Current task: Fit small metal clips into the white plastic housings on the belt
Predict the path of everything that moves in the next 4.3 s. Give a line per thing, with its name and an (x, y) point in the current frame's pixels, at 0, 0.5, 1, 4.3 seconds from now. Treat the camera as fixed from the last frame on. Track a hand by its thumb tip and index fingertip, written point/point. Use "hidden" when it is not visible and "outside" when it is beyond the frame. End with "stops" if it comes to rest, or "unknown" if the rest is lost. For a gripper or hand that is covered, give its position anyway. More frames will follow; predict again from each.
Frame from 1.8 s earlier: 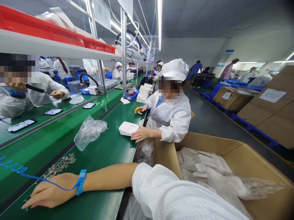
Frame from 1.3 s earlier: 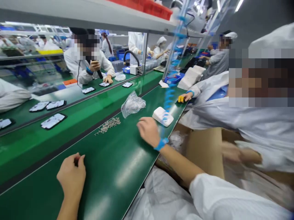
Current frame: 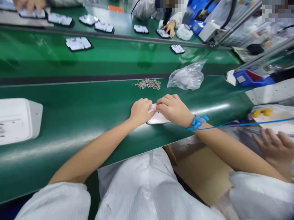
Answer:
white plastic housing: (158, 114) (163, 115) (159, 114) (24, 118)
left hand: (154, 111)/(149, 112) (152, 110)/(149, 112) (152, 108)/(150, 109) (130, 102)/(131, 98)

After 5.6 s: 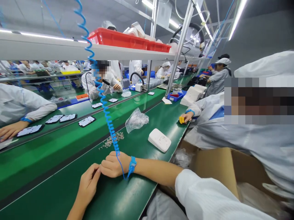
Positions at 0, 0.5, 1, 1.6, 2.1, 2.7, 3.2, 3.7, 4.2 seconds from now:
white plastic housing: (159, 140) (153, 140) (124, 162) (132, 162) stops
left hand: (102, 168)/(101, 172) (112, 172)/(110, 177) (110, 171)/(110, 171) (122, 165)/(121, 149) (124, 163)/(123, 160) (124, 163)/(122, 161) (125, 163)/(122, 161) (127, 161)/(122, 161) (126, 160)/(123, 161)
right hand: (102, 170)/(105, 169) (156, 141)/(154, 142) (131, 155)/(128, 157) (128, 153)/(127, 155) (130, 157)/(129, 160) (129, 157)/(128, 160) (129, 158)/(128, 161) (129, 157)/(128, 160) (130, 157)/(126, 155)

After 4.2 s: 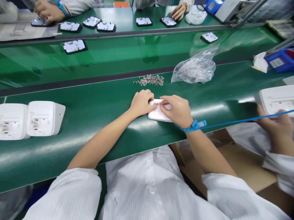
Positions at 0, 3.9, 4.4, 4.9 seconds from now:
white plastic housing: (160, 111) (75, 122) stops
right hand: (163, 104)/(159, 100) (169, 103)/(170, 103) (170, 104)/(171, 103) (163, 93)/(163, 94)

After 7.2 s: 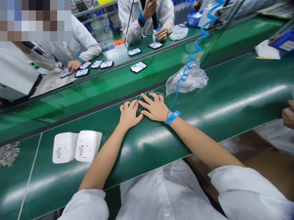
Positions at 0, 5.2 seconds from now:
pile of small metal clips: (140, 104) (150, 98)
left hand: (142, 113)/(138, 101) (131, 111)/(136, 109)

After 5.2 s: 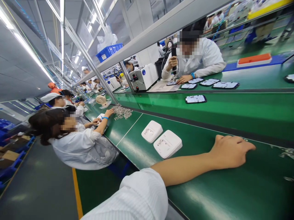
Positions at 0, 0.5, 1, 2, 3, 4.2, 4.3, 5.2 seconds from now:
left hand: (241, 149)/(255, 153) (249, 150)/(259, 158) (251, 142)/(244, 139) (229, 141)/(235, 142) (230, 146)/(231, 147) (231, 135)/(230, 136) (234, 135)/(232, 136) outside

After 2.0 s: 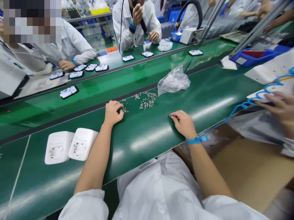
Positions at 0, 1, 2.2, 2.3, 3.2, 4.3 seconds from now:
white plastic housing: hidden hidden (201, 102) (202, 102) (157, 128) (152, 125)
left hand: (120, 110)/(123, 108) (122, 112)/(122, 112) (119, 106)/(119, 106) (119, 104)/(119, 106) (161, 140)/(158, 132) (165, 145)/(162, 136)
right hand: (173, 117)/(170, 118) (172, 117)/(169, 118) (193, 109)/(192, 108) (195, 109)/(192, 109) (152, 118)/(151, 120) (155, 122)/(155, 125)

